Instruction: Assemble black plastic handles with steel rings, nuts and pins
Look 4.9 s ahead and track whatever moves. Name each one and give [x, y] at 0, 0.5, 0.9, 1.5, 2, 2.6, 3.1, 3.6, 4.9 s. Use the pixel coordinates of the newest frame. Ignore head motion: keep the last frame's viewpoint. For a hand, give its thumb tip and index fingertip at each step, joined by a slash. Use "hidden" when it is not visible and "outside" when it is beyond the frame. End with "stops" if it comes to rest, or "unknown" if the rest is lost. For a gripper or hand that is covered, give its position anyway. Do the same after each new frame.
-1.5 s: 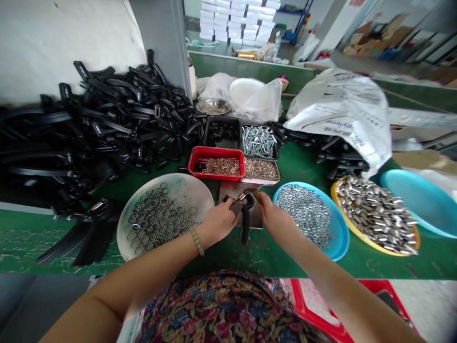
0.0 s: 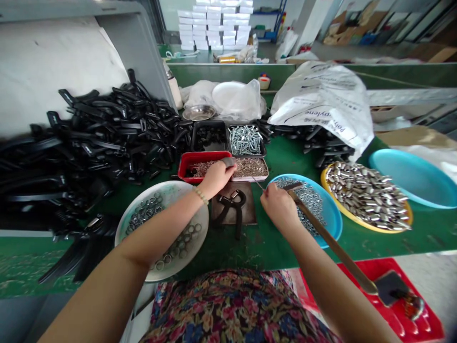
slim copper-coloured punch: [261, 187] [245, 196] [244, 197] [260, 193] [244, 197] [234, 183] [256, 189] [247, 201] [246, 207]
left hand: [236, 170]/[236, 169] [229, 205]/[233, 201] [229, 206]/[234, 201] [232, 204]/[233, 198] [230, 207]/[233, 202] [228, 207]/[233, 203] [233, 203]/[233, 198] [232, 212]/[238, 207] [231, 209]/[238, 207]
right hand: [265, 194]/[266, 193] [249, 193]/[248, 195] [244, 197]/[244, 197] [262, 184]/[259, 187] [245, 195]/[247, 195] [228, 182]/[231, 184] [256, 191]/[253, 189] [253, 205]/[244, 198] [254, 211]/[244, 200]

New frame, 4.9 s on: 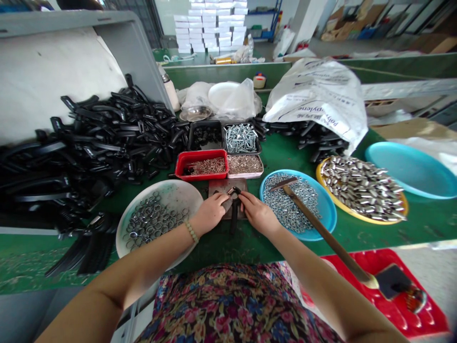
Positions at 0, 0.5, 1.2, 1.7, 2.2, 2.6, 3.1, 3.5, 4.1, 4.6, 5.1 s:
wooden-handled hammer: [319, 228] [319, 228] [260, 207] [283, 202] [318, 225] stops
black two-handled grip assembly: [233, 200] [232, 201] [226, 203] [224, 204] [226, 201] [223, 209] [229, 206] [237, 205] [233, 203] [229, 203] [56, 228]
left hand: [226, 204]/[233, 202] [227, 206]/[231, 199] [215, 218]/[220, 211] [199, 187]/[200, 183] [197, 160]/[198, 161] [203, 192]/[204, 189] [206, 200]/[207, 195] [213, 202]/[212, 196] [215, 203]/[216, 195] [224, 226]/[230, 221] [53, 241]/[49, 249]
right hand: [248, 206]/[239, 196] [260, 198]/[257, 191] [248, 211]/[244, 196] [275, 202]/[275, 189] [237, 207]/[244, 208] [232, 210]/[236, 203] [243, 212]/[249, 210] [251, 208]/[252, 205] [248, 205]/[244, 209] [238, 216]/[238, 210] [237, 146]/[242, 151]

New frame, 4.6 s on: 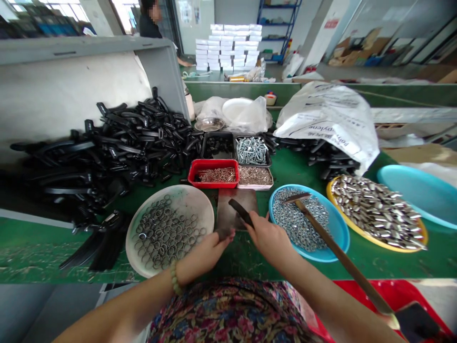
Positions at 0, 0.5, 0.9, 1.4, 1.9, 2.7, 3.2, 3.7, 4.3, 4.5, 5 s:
black two-handled grip assembly: [241, 212] [74, 221] [87, 229] hidden hidden hidden hidden hidden hidden hidden hidden
silver steel bolt: hidden hidden hidden [258, 196] [252, 190] [244, 214] [246, 218] [232, 219] [230, 230] [248, 228] [337, 231]
small black plastic knob: hidden hidden hidden hidden [240, 175] [245, 219] [243, 228] [236, 224] [234, 242] [252, 239] [345, 238]
thin steel ring: hidden hidden hidden hidden hidden hidden hidden hidden [216, 215] [247, 223] [342, 235]
left hand: [233, 236]/[238, 232] [71, 233]/[65, 242] [82, 235]/[74, 236] [222, 151]/[220, 149] [241, 169]/[243, 171] [246, 221]/[250, 218] [244, 234]/[244, 224] [197, 222]/[204, 219] [219, 213]/[219, 215] [250, 222]/[244, 216] [301, 227]/[302, 229]
right hand: [248, 227]/[247, 221] [247, 158]/[252, 163] [250, 156]/[254, 160] [262, 200]/[261, 195] [254, 196]/[254, 191] [250, 214]/[247, 214] [249, 211]/[246, 216] [238, 225]/[235, 222] [242, 245]/[235, 241] [257, 243]/[247, 236] [348, 244]/[348, 236]

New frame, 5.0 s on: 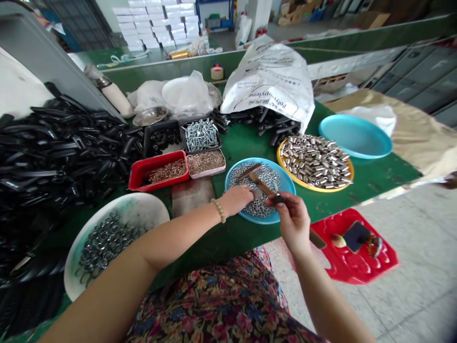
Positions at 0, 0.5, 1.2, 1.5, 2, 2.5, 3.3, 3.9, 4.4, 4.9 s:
silver steel bolt: [272, 194] [264, 192] [228, 205] [219, 206] [198, 200] [185, 203] [186, 199] [191, 205] [196, 201] [190, 198]
small black plastic knob: [278, 199] [267, 203] [232, 214] [228, 211] [207, 207] [193, 209] [196, 206] [200, 210] [204, 207] [198, 203]
thin steel ring: [276, 197] [266, 198] [230, 211] [224, 208] [203, 204] [190, 206] [193, 203] [197, 207] [201, 204] [195, 201]
small steel nut: hidden hidden [225, 195] [210, 206] [193, 196] [174, 201] [182, 195] [184, 202] [192, 198] [185, 194]
left hand: [252, 198]/[254, 200] [247, 203]/[246, 206] [228, 198]/[228, 193] [208, 207]/[212, 204] [173, 204]/[187, 194] [167, 195]/[182, 198] [135, 163]/[148, 172] [176, 203]/[184, 195] [94, 176]/[102, 170] unknown
right hand: [280, 204]/[281, 196] [270, 206]/[269, 199] [240, 218]/[231, 210] [229, 212]/[226, 204] [207, 210]/[206, 205] [194, 211]/[194, 206] [198, 207]/[197, 203] [199, 214]/[199, 206] [205, 209]/[205, 203] [198, 206]/[199, 200]

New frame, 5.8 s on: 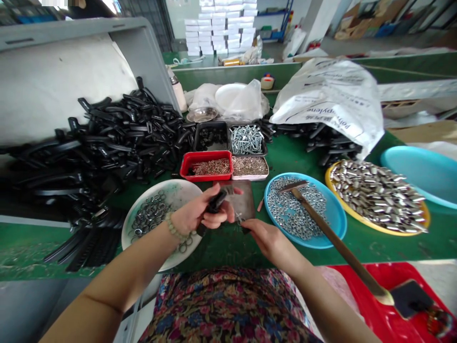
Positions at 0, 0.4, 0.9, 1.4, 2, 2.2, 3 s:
silver steel bolt: [241, 222] [242, 210] [245, 220] [237, 211] hidden hidden hidden
small black plastic knob: [246, 229] [246, 220] [252, 225] [242, 216] [235, 208] stops
thin steel ring: hidden hidden [247, 222] [239, 213] hidden hidden hidden
small steel nut: [239, 218] [242, 207] hidden hidden hidden hidden hidden
curved black plastic handle: [214, 205] [225, 208] [234, 214] [230, 209] [233, 200] stops
left hand: [227, 189]/[236, 197] [242, 204]/[235, 197] [248, 229]/[244, 216] [242, 221]/[240, 203] [234, 212]/[241, 199] [231, 211]/[239, 196] [234, 210]/[235, 196]
right hand: [254, 233]/[239, 224] [253, 227]/[243, 216] [255, 225]/[253, 215] [244, 217]/[248, 213] [216, 164]/[216, 164] [216, 164]/[216, 164] [241, 192]/[241, 194]

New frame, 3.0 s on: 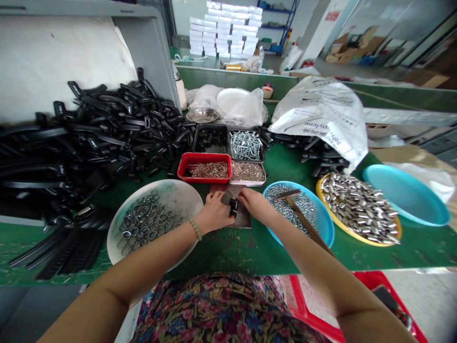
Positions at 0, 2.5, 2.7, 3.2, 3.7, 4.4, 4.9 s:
curved black plastic handle: [232, 204] [238, 205] [238, 207] [235, 204] [234, 199] [236, 202] [240, 198]
steel coil spring: hidden hidden hidden [297, 206] [253, 199] [241, 194] [242, 179]
left hand: [232, 215]/[233, 201] [240, 181]/[239, 187] [244, 186]/[240, 187] [248, 203]/[241, 198] [247, 203]/[237, 182] [246, 200]/[249, 192] [246, 185]/[246, 184]

